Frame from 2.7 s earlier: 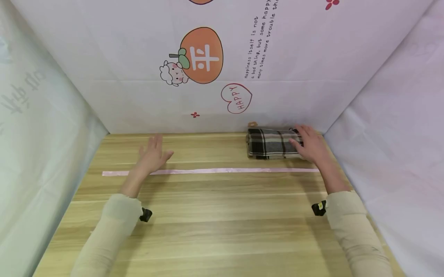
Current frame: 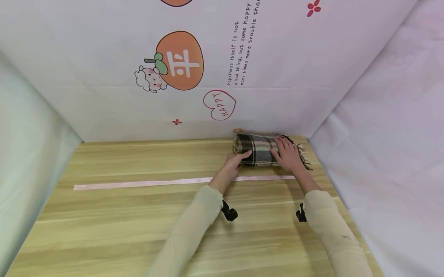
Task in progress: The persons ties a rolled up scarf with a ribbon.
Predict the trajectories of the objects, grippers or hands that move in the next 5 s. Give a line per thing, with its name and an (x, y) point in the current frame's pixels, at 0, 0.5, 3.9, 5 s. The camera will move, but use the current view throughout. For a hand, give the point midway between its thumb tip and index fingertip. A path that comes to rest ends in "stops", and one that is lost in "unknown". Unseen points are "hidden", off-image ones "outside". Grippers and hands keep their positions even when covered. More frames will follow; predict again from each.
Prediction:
rolled plaid scarf with fringe: (265, 150) (267, 150) (229, 164) (200, 173)
left hand: (247, 151) (250, 149) (224, 133) (198, 142)

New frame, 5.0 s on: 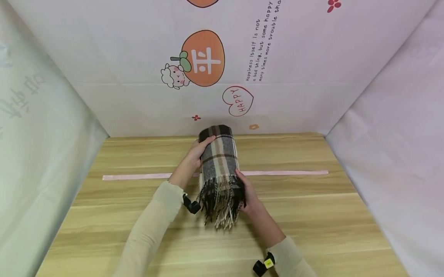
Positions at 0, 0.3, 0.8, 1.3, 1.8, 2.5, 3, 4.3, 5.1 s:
rolled plaid scarf with fringe: (219, 166) (221, 166) (223, 169) (221, 172) stops
pink ribbon: (198, 175) (198, 175) (198, 175) (198, 175) (198, 175) (198, 175) (199, 175) (198, 171) (210, 161)
left hand: (216, 136) (217, 136) (219, 140) (217, 144) (215, 147) (205, 153) (199, 176) (201, 171) (216, 159)
right hand: (236, 173) (238, 176) (237, 179) (235, 181) (234, 183) (249, 179) (248, 174) (246, 172) (235, 161)

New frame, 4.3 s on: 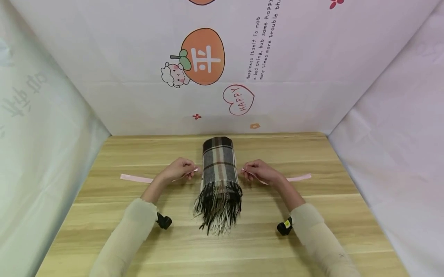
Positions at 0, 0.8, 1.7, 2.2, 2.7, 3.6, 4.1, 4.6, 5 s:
pink ribbon: (197, 170) (209, 160) (223, 155) stops
left hand: (201, 170) (216, 158) (222, 154) (224, 153) stops
right hand: (246, 172) (235, 161) (228, 154) (228, 154) (226, 154) (231, 155) (229, 155) (228, 159) (225, 159)

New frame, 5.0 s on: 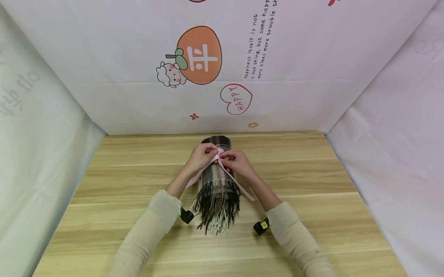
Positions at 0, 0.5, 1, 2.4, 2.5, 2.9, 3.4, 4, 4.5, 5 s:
left hand: (223, 151) (225, 153) (225, 153) (224, 155) (222, 154) (216, 156) (218, 156) (215, 153) (203, 147) (204, 151)
right hand: (224, 159) (224, 159) (224, 159) (226, 160) (226, 160) (227, 159) (223, 158) (238, 148) (245, 147) (246, 148)

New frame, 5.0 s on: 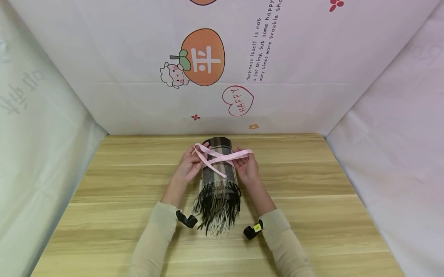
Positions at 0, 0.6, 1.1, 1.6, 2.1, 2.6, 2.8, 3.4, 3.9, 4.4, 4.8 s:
left hand: (206, 151) (214, 147) (192, 146) (179, 147) (207, 150) (215, 152) (216, 149) (218, 151) (219, 150) (213, 148) (206, 150)
right hand: (247, 149) (245, 149) (257, 148) (265, 148) (239, 158) (235, 157) (237, 152) (229, 151) (232, 149) (236, 150) (241, 152)

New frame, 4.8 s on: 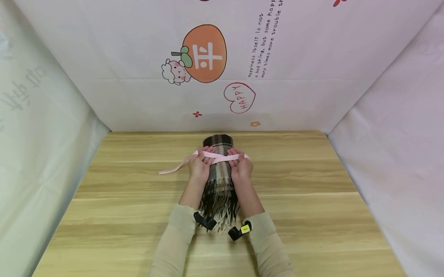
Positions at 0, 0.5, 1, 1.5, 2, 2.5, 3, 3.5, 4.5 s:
left hand: (208, 147) (203, 154) (209, 151) (216, 151) (220, 151) (220, 147) (220, 145) (224, 148) (227, 151)
right hand: (242, 150) (250, 154) (252, 153) (248, 152) (242, 147) (241, 146) (238, 145) (233, 147) (230, 150)

